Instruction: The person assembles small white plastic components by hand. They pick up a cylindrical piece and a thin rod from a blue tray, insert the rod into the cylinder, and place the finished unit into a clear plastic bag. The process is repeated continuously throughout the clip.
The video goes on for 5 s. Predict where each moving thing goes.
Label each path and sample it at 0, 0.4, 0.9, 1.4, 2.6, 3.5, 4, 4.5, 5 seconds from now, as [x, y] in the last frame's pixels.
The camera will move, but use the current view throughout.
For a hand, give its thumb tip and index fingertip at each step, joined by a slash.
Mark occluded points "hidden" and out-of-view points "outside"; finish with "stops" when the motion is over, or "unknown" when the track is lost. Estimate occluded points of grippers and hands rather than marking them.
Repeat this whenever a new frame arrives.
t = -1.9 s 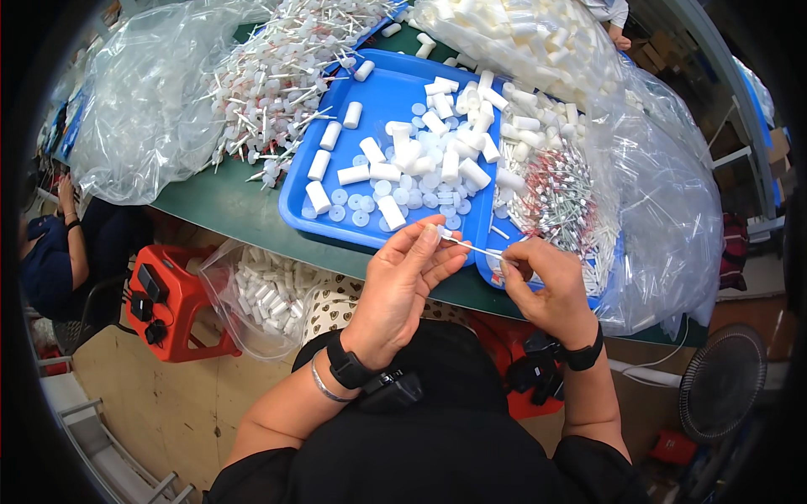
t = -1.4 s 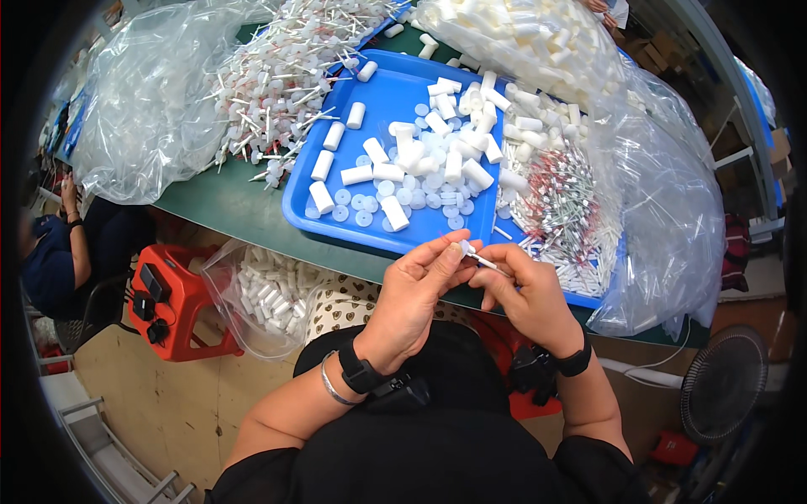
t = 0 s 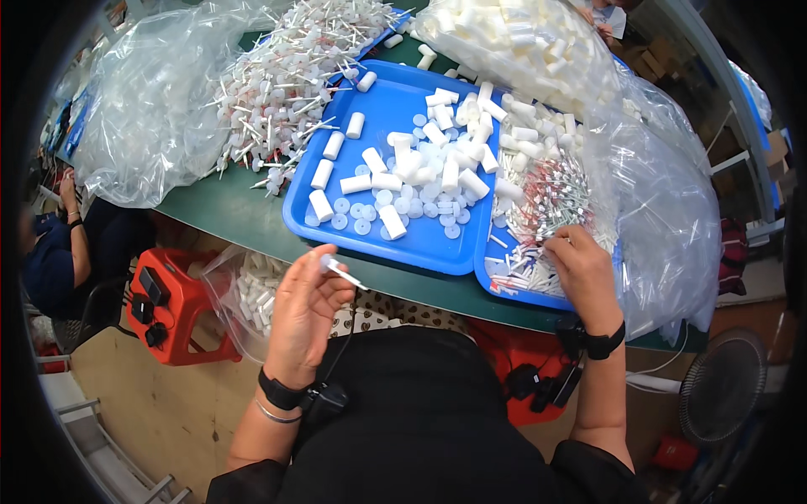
thin rod with white head and disc: [344, 273] [444, 255] [453, 252] [468, 265] hidden hidden hidden hidden hidden
white plastic cylinder: [509, 189] [508, 187] [507, 185] [484, 257] [474, 300] [457, 271] [456, 296] [444, 290] [438, 281]
left hand: [308, 258]/[329, 248] [415, 233]/[437, 229] [422, 229]/[445, 226] [440, 241]/[462, 238] [468, 282]/[476, 284] [448, 257]/[458, 258] [472, 307]/[485, 263] [434, 265]/[466, 245] [418, 256]/[453, 242]
right hand: [554, 251]/[552, 246] [519, 197]/[517, 190] [512, 193]/[510, 179] [482, 274]/[482, 256] [601, 239]/[605, 227] [485, 298]/[490, 274] [460, 308]/[460, 288] [441, 299]/[443, 274] [437, 294]/[443, 268]

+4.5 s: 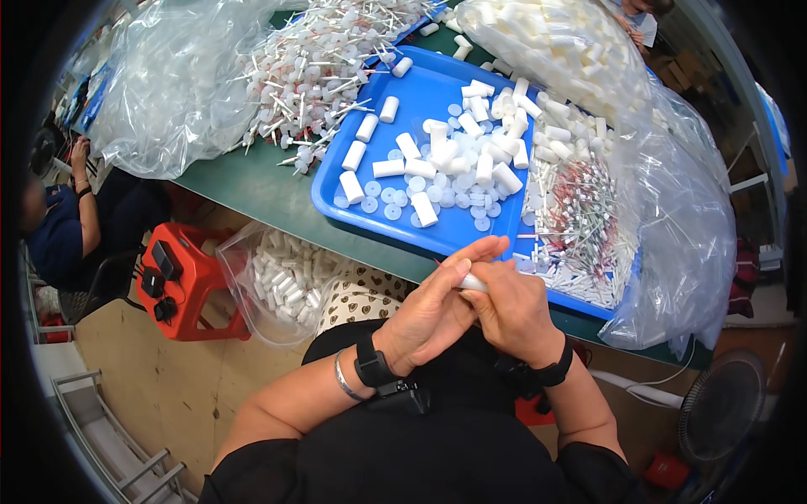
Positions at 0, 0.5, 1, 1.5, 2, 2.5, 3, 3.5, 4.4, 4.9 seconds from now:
white plastic cylinder: [473, 282] [468, 273] [458, 268] [440, 276] [421, 285] [373, 282] [391, 293] hidden hidden hidden
left hand: [465, 257]/[496, 239] [448, 246]/[483, 235] [430, 249]/[472, 233] [427, 243]/[465, 246] [389, 240]/[447, 249] [352, 264]/[395, 271] [369, 257]/[405, 272] [277, 247]/[273, 232] [473, 217]/[474, 210] [484, 220]/[487, 209]
right hand: [467, 291]/[472, 266] [463, 286]/[472, 261] [453, 278]/[457, 261] [443, 267]/[438, 284] [436, 262]/[410, 299] [378, 291]/[373, 279] [394, 273]/[382, 313] [555, 265]/[553, 261] [563, 258]/[568, 247] [564, 244]/[556, 237]

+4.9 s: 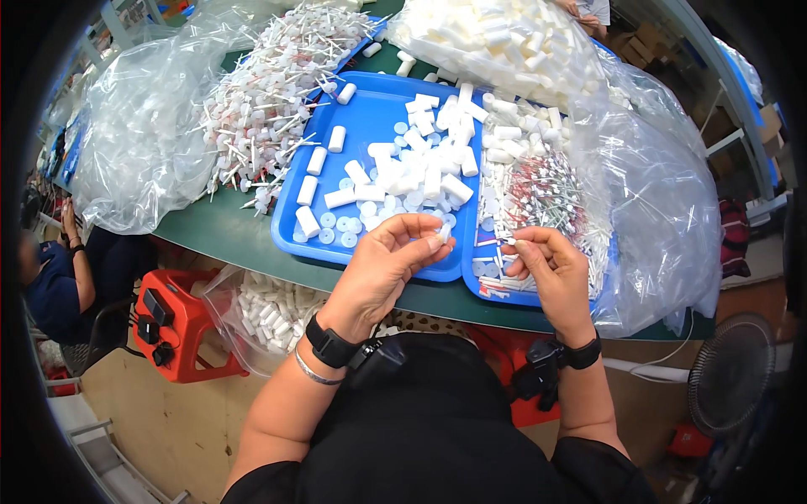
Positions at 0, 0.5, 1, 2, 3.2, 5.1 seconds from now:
thin rod with white head: [507, 241] [473, 283] [450, 268] [455, 251] [463, 250] [491, 269]
translucent plastic disc: [444, 233] hidden hidden hidden hidden [460, 283]
left hand: [434, 235]/[439, 223] [464, 288]/[469, 281] [442, 267]/[447, 262] [445, 249]/[451, 245] [455, 249]/[459, 248] [479, 284]/[479, 276]
right hand: [522, 245]/[515, 239] [482, 289]/[478, 286] [539, 282]/[540, 269] [521, 272]/[524, 273] [507, 257]/[502, 246] [509, 254]/[508, 240]

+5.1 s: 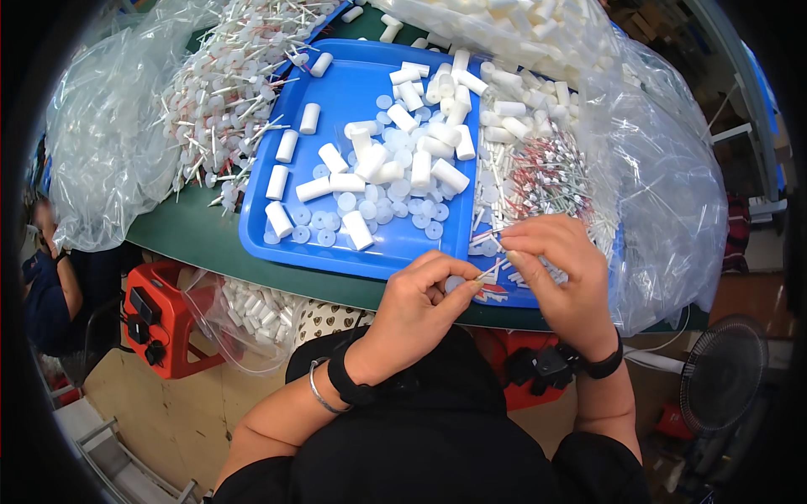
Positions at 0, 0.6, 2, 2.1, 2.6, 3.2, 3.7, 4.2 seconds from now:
thin rod with white head: [489, 271] [491, 280] [478, 273] [478, 273] [497, 252] [508, 274] [486, 271] [477, 262]
translucent plastic disc: [454, 286] [460, 286] hidden hidden [464, 255] [462, 256] [473, 266] [458, 247]
left hand: [475, 288]/[476, 279] [481, 290]/[482, 282] [471, 268]/[474, 265] [469, 266]/[473, 263] [452, 249]/[471, 238] [451, 252]/[467, 239] [464, 264]/[483, 261] [443, 244]/[461, 237]
right hand: [512, 260]/[512, 244] [495, 272]/[505, 264] [472, 297]/[476, 298] [472, 301]/[477, 302] [494, 271]/[497, 268] [510, 280]/[517, 276] [487, 284]/[493, 283] [508, 269]/[502, 255]

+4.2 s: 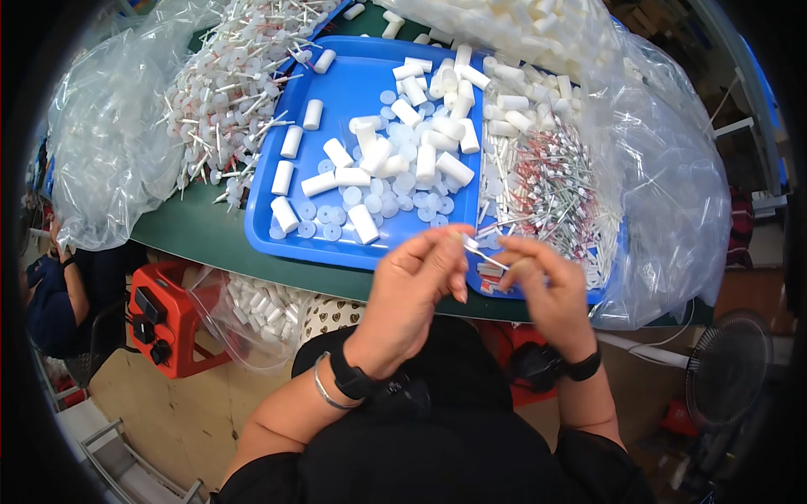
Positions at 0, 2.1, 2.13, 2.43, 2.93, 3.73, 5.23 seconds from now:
white plastic cylinder: [454, 169] [454, 169] [454, 169] [454, 167] [467, 233] [479, 290] [474, 286]
thin rod with white head: [483, 255] [469, 248] [468, 247] [438, 242] [454, 265] [467, 302] hidden
translucent plastic disc: [464, 239] [458, 243] [456, 242] [416, 230] [434, 249] [456, 279] hidden
left hand: [448, 236]/[467, 230] [447, 247]/[460, 220] [447, 249]/[459, 220] [402, 231]/[425, 211] [424, 248]/[451, 232] [447, 272]/[467, 272] [468, 271]/[482, 276]
right hand: [513, 261]/[507, 247] [480, 255]/[471, 253] [479, 254]/[469, 251] [462, 186]/[467, 161] [473, 245]/[459, 230] [486, 288]/[480, 276] [617, 233]/[618, 214]

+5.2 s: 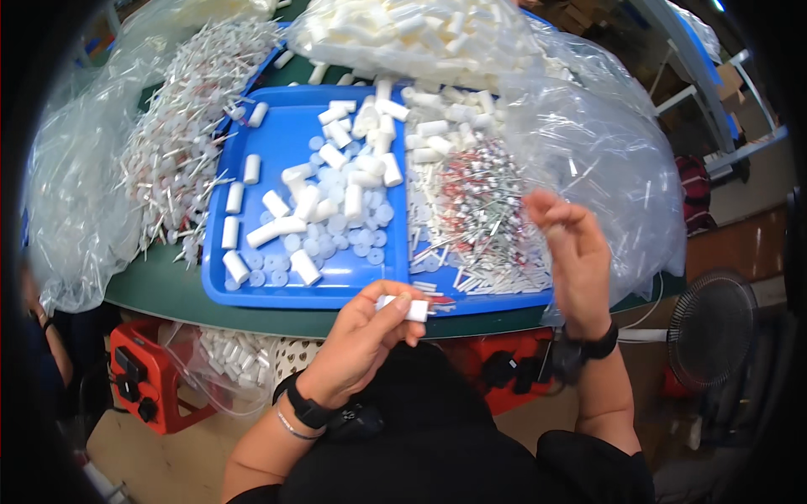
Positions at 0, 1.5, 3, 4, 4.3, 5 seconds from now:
white plastic cylinder: [411, 309] [384, 321] [351, 315] [238, 370] [216, 381] hidden
left hand: [403, 296]/[418, 298] [364, 293]/[405, 267] [330, 288]/[379, 267] [304, 313]/[340, 323] [196, 348]/[217, 354] [284, 261]/[280, 246]
right hand: [543, 233]/[543, 215] [378, 322]/[383, 303] [356, 314]/[349, 316] [319, 339]/[325, 329] [399, 316]/[397, 304] [498, 253]/[494, 245]

